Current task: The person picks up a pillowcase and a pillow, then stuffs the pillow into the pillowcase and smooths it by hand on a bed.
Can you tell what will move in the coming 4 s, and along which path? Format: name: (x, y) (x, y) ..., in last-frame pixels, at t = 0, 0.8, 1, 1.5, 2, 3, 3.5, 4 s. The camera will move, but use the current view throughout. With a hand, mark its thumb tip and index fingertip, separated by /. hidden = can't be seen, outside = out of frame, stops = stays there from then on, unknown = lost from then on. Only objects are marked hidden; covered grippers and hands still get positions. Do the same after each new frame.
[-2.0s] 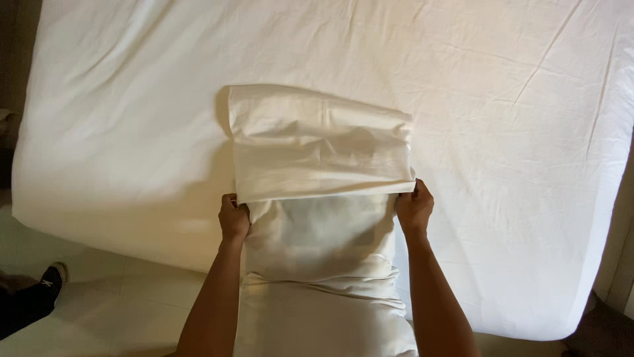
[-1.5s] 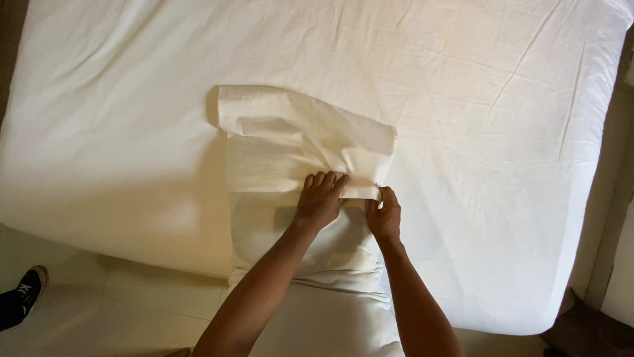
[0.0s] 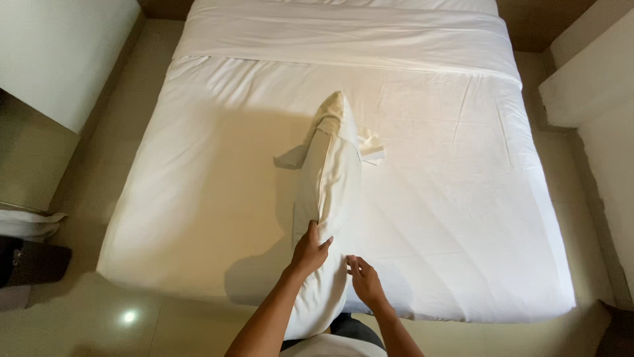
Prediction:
white pillow: (325, 218) (357, 218) (370, 229) (363, 276) (336, 279) (330, 265) (328, 282) (327, 284)
white pillowcase: (335, 129) (344, 128) (362, 132) (363, 161) (345, 177) (332, 182) (332, 196) (331, 191)
left hand: (330, 239)/(321, 230) (328, 247)/(320, 245) (336, 242)/(327, 258) (326, 262)/(311, 284) (293, 258)/(284, 270) (281, 214)/(278, 202) (276, 214)/(278, 217) (278, 228)/(270, 216)
right hand: (352, 258)/(345, 261) (391, 265)/(402, 255) (388, 267)/(410, 268) (418, 303)/(418, 311) (364, 250)/(364, 243) (374, 212)/(373, 200) (389, 242)/(388, 237) (381, 237)/(377, 224)

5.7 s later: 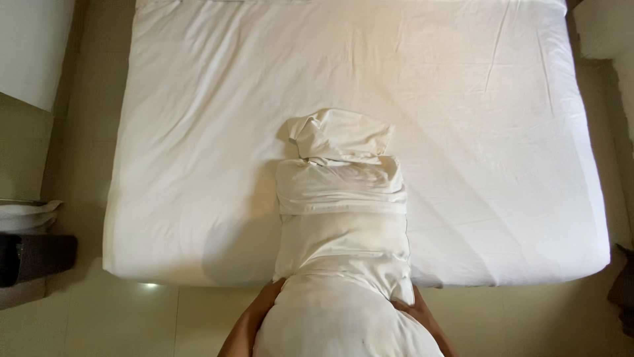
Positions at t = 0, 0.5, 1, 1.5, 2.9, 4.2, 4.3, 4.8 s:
white pillow: (342, 266) (340, 243) (348, 184) (397, 204) (393, 243) (398, 248) stops
white pillowcase: (340, 164) (330, 130) (347, 80) (387, 86) (374, 130) (379, 146) (376, 150) (370, 158)
left hand: (290, 270)/(294, 271) (292, 221)/(297, 205) (358, 208)/(352, 205) (339, 215)/(321, 222) (356, 188)/(343, 174) (333, 192)/(329, 191) (332, 202)/(328, 203) (328, 222)/(322, 218)
right hand: (391, 303)/(400, 281) (396, 248)/(417, 225) (377, 238)/(374, 236) (446, 230)/(441, 237) (374, 177)/(370, 173) (457, 200)/(449, 180) (456, 207)/(447, 187) (441, 193)/(439, 189)

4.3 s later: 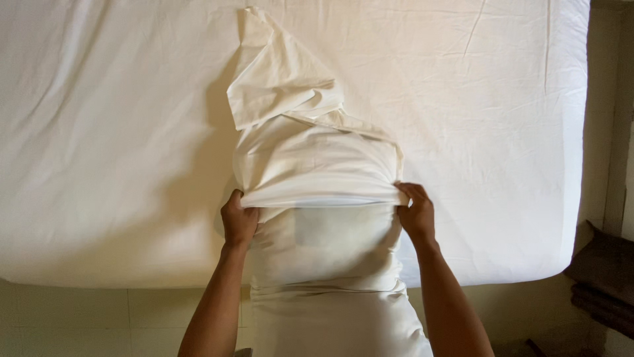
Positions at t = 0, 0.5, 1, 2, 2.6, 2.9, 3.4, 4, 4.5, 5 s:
white pillow: (327, 263) (322, 266) (330, 259) (316, 259) (311, 256) (322, 260) (325, 264) (293, 284) (236, 230) (325, 193)
white pillowcase: (312, 134) (301, 146) (307, 150) (308, 154) (302, 156) (299, 159) (322, 162) (259, 145) (170, 82) (285, 46)
left hand: (255, 200)/(250, 201) (250, 224)/(241, 220) (337, 219)/(335, 206) (278, 222)/(279, 203) (260, 222)/(256, 198) (278, 225)/(277, 215) (273, 271)/(259, 267) (219, 327)/(221, 276) (255, 242)/(244, 241) (269, 232)/(255, 236)
right hand: (405, 207)/(396, 184) (386, 194)/(382, 190) (362, 205)/(353, 190) (322, 210)/(316, 198) (310, 212)/(299, 198) (369, 183)/(363, 163) (391, 254)/(396, 255) (370, 250)/(373, 246) (293, 295)/(291, 269) (372, 284)/(392, 254)

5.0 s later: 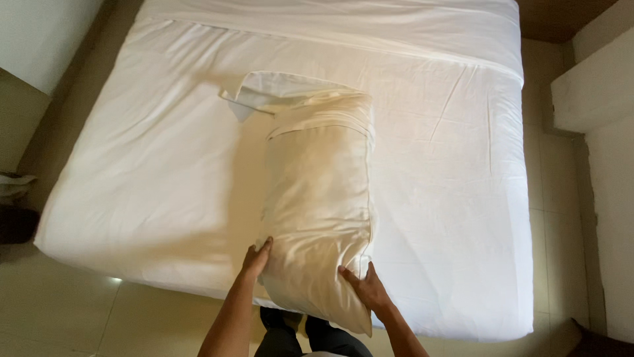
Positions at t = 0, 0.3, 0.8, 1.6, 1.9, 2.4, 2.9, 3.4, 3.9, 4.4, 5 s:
white pillow: (319, 208) (331, 214) (316, 283) (312, 258) (311, 260) (312, 272) (312, 265) (301, 268) (302, 269) (301, 275) (302, 278)
white pillowcase: (309, 107) (320, 111) (310, 164) (309, 157) (304, 168) (306, 178) (307, 176) (298, 177) (297, 181) stops
left hand: (271, 236)/(257, 245) (284, 245)/(281, 257) (268, 354)/outside (286, 205)/(275, 193) (257, 230)/(255, 214) (254, 219)/(255, 210) (247, 210)/(246, 207) (246, 217)/(244, 220) (254, 242)/(251, 231) (266, 244)/(263, 243) (293, 229)/(299, 211)
right hand: (343, 269)/(364, 261) (367, 268)/(367, 278) outside (298, 212)/(298, 210) (344, 207)/(338, 199) (374, 244)/(373, 229) (375, 224)/(373, 223) (381, 227)/(379, 220) (337, 226)/(330, 213) (341, 220)/(337, 206) (349, 257)/(349, 239)

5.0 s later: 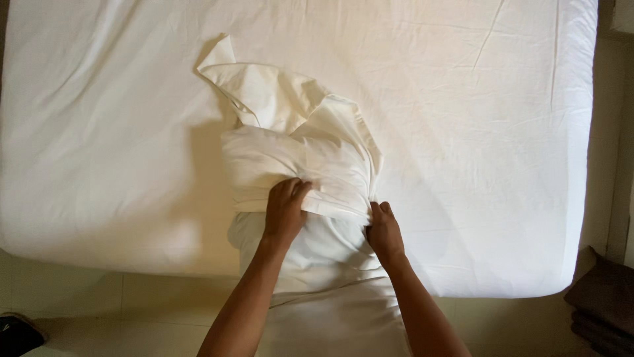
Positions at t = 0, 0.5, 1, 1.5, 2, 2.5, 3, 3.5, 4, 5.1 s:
white pillow: (319, 263) (317, 262) (323, 262) (318, 260) (318, 252) (314, 254) (313, 250) (311, 250) (316, 249) (320, 227)
white pillowcase: (299, 147) (303, 147) (308, 149) (300, 151) (304, 148) (303, 156) (299, 158) (303, 162) (313, 154) (316, 81)
left hand: (302, 207)/(308, 186) (311, 202)/(314, 190) (277, 213)/(278, 200) (267, 227)/(265, 218) (274, 219)/(274, 201) (288, 222)/(286, 205) (295, 218)/(295, 197) (307, 225)/(312, 209) (263, 282)/(267, 279) (348, 257)/(333, 262)
right hand: (372, 229)/(371, 209) (342, 222)/(347, 202) (365, 219)/(366, 197) (320, 213)/(311, 201) (311, 208)/(303, 189) (319, 198)/(312, 185) (346, 193)/(337, 180) (384, 215)/(379, 178) (360, 274)/(380, 266) (358, 291)/(356, 288)

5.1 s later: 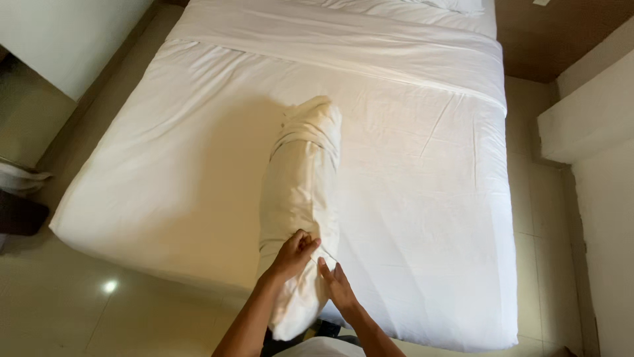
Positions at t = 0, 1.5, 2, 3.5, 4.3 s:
white pillow: (300, 216) (316, 271) (319, 269) (318, 283) (312, 272)
white pillowcase: (309, 129) (321, 170) (323, 178) (330, 192) (321, 182)
left hand: (316, 241)/(305, 248) (277, 264)/(273, 266) (296, 227)/(298, 209) (307, 231)/(313, 216) (270, 214)/(265, 207)
right hand: (319, 258)/(319, 269) (320, 239)/(324, 220) (311, 228)/(312, 225) (371, 282)/(374, 262) (353, 233)/(348, 218)

